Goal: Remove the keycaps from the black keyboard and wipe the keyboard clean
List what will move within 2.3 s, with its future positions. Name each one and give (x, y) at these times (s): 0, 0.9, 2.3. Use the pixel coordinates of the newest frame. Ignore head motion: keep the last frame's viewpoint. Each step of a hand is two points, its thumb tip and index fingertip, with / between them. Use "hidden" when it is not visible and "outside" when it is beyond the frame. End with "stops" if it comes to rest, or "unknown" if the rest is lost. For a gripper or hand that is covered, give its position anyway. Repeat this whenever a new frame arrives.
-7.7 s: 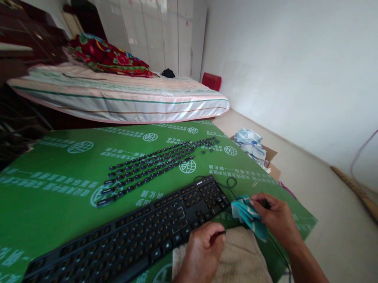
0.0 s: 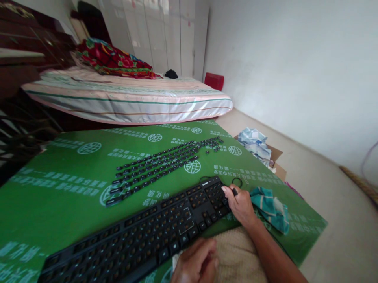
wire keycap puller with black handle: (234, 192) (242, 192) (234, 217)
black keycap: (226, 201) (226, 201) (210, 219)
left hand: (208, 259)/(216, 256) (201, 233)/(209, 220) (210, 223)/(210, 216)
right hand: (224, 187)/(226, 198) (229, 187)/(231, 200) (220, 210)/(216, 222)

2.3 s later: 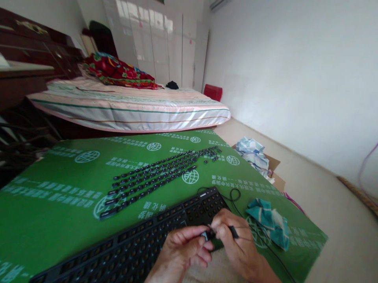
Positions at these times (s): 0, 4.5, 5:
wire keycap puller with black handle: (233, 232) (224, 153) (225, 153)
black keycap: (209, 233) (218, 156) (217, 157)
right hand: (219, 224)/(215, 237) (219, 157)/(220, 157) (220, 156)/(221, 157)

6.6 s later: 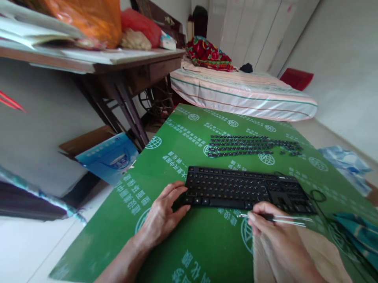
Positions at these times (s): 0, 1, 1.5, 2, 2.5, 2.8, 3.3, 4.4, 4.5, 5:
wire keycap puller with black handle: (269, 218) (208, 200) (207, 199) (201, 194) (198, 191) (197, 191) (201, 189) (205, 189) (205, 189) (211, 185)
left hand: (187, 204)/(189, 190) (188, 210)/(192, 201) (187, 208)/(192, 201) (188, 208)/(193, 202) (189, 209)/(193, 201) (189, 210)/(193, 202) (189, 210)/(194, 200) (190, 209)/(192, 204) stops
right hand: (249, 212)/(252, 220) (194, 202)/(197, 202) (193, 201)/(197, 202) (190, 198)/(192, 200) (189, 197)/(191, 200) (186, 197)/(189, 203) (188, 191)/(192, 200) (193, 187)/(196, 201) (193, 188)/(196, 201) (200, 182)/(200, 195)

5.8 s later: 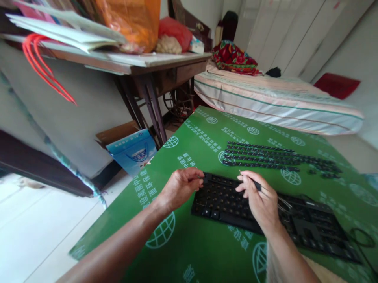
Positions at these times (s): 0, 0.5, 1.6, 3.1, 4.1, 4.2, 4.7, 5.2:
wire keycap puller with black handle: (258, 186) (259, 187) (257, 185) (257, 184) (264, 189) (265, 190) (263, 185) (239, 203)
black Ctrl keycap: (203, 178) (224, 164) (222, 168) (226, 167) stops
left hand: (203, 183)/(205, 181) (221, 168)/(225, 167) (219, 172)/(221, 169) (222, 172)/(224, 167) (207, 167)/(206, 169) (203, 169)/(202, 171) (199, 174)/(200, 177) (200, 178)/(201, 179)
right hand: (246, 179)/(242, 173) (251, 180)/(245, 176) (250, 180)/(245, 176) (249, 179)/(244, 176) (258, 180)/(247, 173) (258, 179)/(248, 176) (249, 181)/(250, 177) (225, 205)/(225, 208)

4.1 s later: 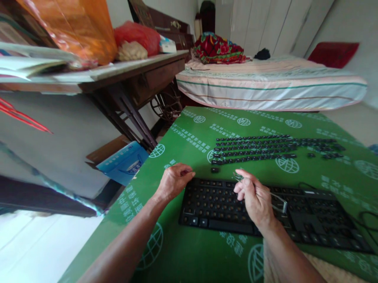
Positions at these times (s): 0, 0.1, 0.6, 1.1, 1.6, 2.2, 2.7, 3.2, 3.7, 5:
wire keycap puller with black handle: (254, 189) (255, 189) (249, 187) (224, 212) (210, 218) (207, 220) (207, 211) (214, 203) (210, 211) (202, 218)
left hand: (193, 173)/(193, 175) (188, 177)/(189, 179) (184, 184)/(186, 186) (186, 187)/(188, 188) (191, 205)/(192, 204) (192, 208)/(192, 209) (193, 207)/(194, 207) (190, 214)/(194, 210) (190, 218)/(194, 213) (192, 226)/(198, 223)
right hand: (245, 180)/(236, 173) (246, 179)/(237, 176) (233, 185)/(236, 178) (210, 216)/(211, 218) (200, 224)/(200, 226) (200, 228)/(195, 232) (199, 222)/(195, 221) (201, 208)/(205, 208) (195, 216)/(201, 214) (189, 228)/(196, 228)

